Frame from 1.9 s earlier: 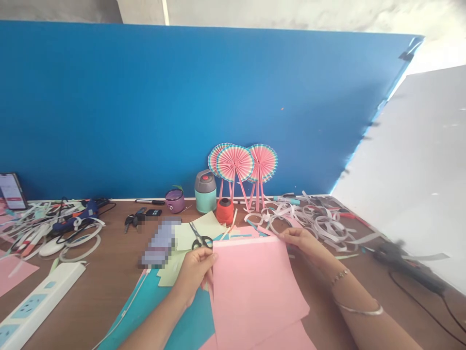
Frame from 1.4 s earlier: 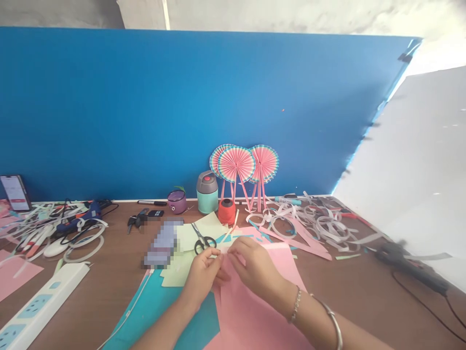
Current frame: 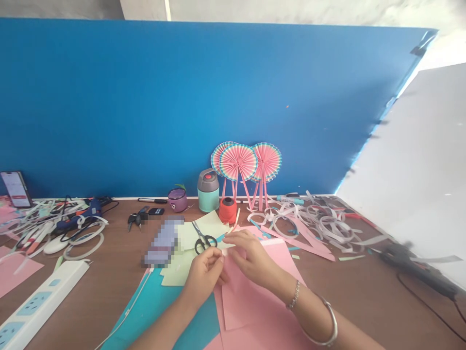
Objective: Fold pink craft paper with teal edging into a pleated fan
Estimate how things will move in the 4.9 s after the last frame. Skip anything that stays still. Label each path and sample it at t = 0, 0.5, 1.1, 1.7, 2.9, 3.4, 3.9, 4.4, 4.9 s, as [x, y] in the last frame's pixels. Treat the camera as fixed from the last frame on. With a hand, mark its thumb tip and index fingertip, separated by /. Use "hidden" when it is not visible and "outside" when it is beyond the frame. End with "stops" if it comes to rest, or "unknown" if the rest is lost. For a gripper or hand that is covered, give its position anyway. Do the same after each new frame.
pink paper sheet: [259, 288] [262, 293] [261, 294] [260, 292] [263, 292] [267, 303] [266, 312] stops
white tape backing strip: [265, 243] [265, 245] [265, 245] [264, 244] [242, 238] hidden hidden hidden hidden
left hand: [227, 257]/[225, 262] [227, 257]/[226, 263] [227, 254]/[226, 263] [226, 257]/[228, 267] [223, 255]/[223, 265] [223, 267]/[219, 275] [218, 281]/[217, 285] [219, 274]/[214, 281] [216, 261]/[215, 266]
right hand: [235, 250]/[222, 246] [236, 253]/[226, 249] [232, 253]/[226, 258] [232, 255]/[226, 262] [252, 233]/[249, 237] unknown

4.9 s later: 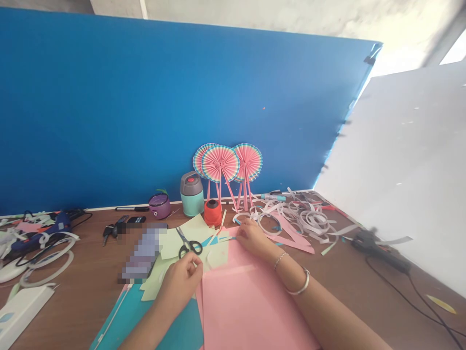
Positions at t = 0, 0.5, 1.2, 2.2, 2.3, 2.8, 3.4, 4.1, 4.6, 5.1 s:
long teal paper strip: [227, 239] [225, 234] [225, 255] [229, 268] stops
left hand: [201, 266]/[200, 271] [206, 265]/[211, 245] [206, 258]/[207, 268] [204, 268]/[203, 279] stops
right hand: [242, 236]/[239, 238] [246, 235]/[236, 239] [248, 244]/[242, 251] [258, 263]/[249, 261] [258, 264]/[249, 261] [259, 265]/[248, 261] stops

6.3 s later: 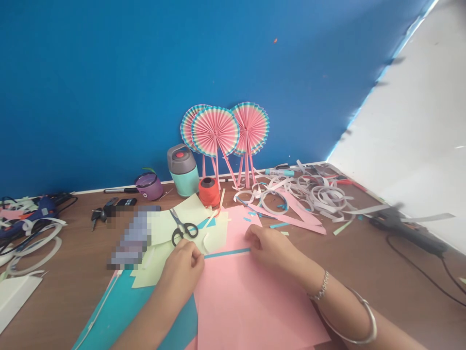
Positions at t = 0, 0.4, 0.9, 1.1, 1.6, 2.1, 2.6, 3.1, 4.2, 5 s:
pink paper sheet: [251, 299] [251, 298] [257, 287] [257, 290] [255, 292] [250, 292] [244, 296] [240, 296] [237, 303] [235, 306]
long teal paper strip: [226, 253] [226, 253] [232, 245] [233, 249] [230, 252] [231, 252] [224, 253] [218, 255] [216, 260] [212, 263]
left hand: [196, 255]/[196, 265] [193, 255]/[194, 258] [191, 254]/[201, 252] [206, 263]/[219, 253] [228, 291]/[241, 265] [225, 291]/[239, 271] [215, 287]/[226, 283] [224, 289]/[234, 285] [228, 292]/[235, 297] [227, 293]/[234, 294]
right hand: [263, 250]/[249, 241] [261, 246]/[253, 237] [269, 242]/[257, 238] [266, 244]/[254, 240] [254, 253]/[237, 260] unknown

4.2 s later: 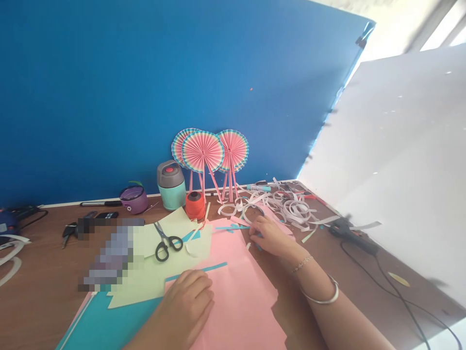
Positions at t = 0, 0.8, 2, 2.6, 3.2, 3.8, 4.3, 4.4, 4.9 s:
pink paper sheet: [218, 309] [216, 314] [215, 318] stops
long teal paper strip: [199, 270] [195, 274] [174, 288] stops
left hand: [211, 299]/[216, 305] [209, 302]/[215, 303] [208, 297]/[225, 286] [207, 295]/[227, 282] stops
right hand: [256, 235]/[253, 237] [236, 256]/[226, 260] [232, 266]/[220, 253] [230, 267]/[220, 255] stops

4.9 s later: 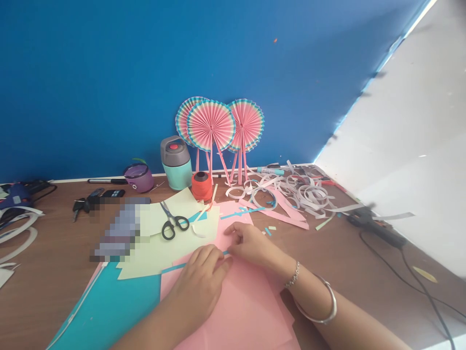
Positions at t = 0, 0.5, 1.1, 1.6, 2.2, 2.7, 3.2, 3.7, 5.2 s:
pink paper sheet: [224, 298] [224, 298] [224, 298] [224, 298] [224, 298] [224, 298] [224, 298] [224, 298] [232, 294]
long teal paper strip: [181, 266] [181, 266] [181, 266] [181, 266] [181, 266] [181, 266] [181, 266] [181, 266] [187, 257]
short teal paper strip: [226, 253] [227, 253] [227, 253] [227, 253] [235, 250] [239, 248] [240, 248] [243, 246] [245, 249]
right hand: [235, 252]/[226, 236] [235, 252]/[226, 235] [234, 248]/[227, 234] [236, 248]/[227, 236] [242, 245]/[234, 233] [254, 244]/[242, 233] [257, 244]/[246, 235] [261, 236]/[255, 232] [255, 239]/[254, 244]

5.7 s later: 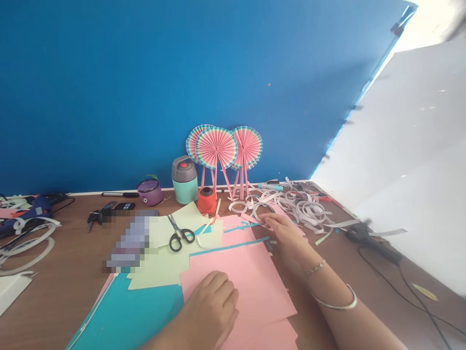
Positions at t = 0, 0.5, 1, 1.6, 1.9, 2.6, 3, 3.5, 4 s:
pink paper sheet: [239, 288] [245, 297] stops
short teal paper strip: [256, 241] [256, 246] [255, 252] stops
pale green paper strip: [205, 229] [205, 229] [205, 229] [204, 232] [203, 232] [200, 242] [205, 250] [213, 251] [218, 254]
left hand: [237, 308]/[241, 303] [230, 301]/[243, 291] [195, 252]/[205, 245] [193, 249]/[203, 242] [193, 250]/[202, 240] [187, 241]/[190, 245] [196, 245]/[197, 250] [194, 251]/[195, 256] [197, 255]/[197, 261]
right hand: [263, 220]/[257, 224] [216, 229]/[221, 234] [215, 231]/[219, 235] [213, 231]/[217, 234] [216, 230]/[215, 233] [215, 239]/[212, 242] [218, 250]/[211, 243] [235, 250]/[243, 259] [241, 250]/[247, 256]

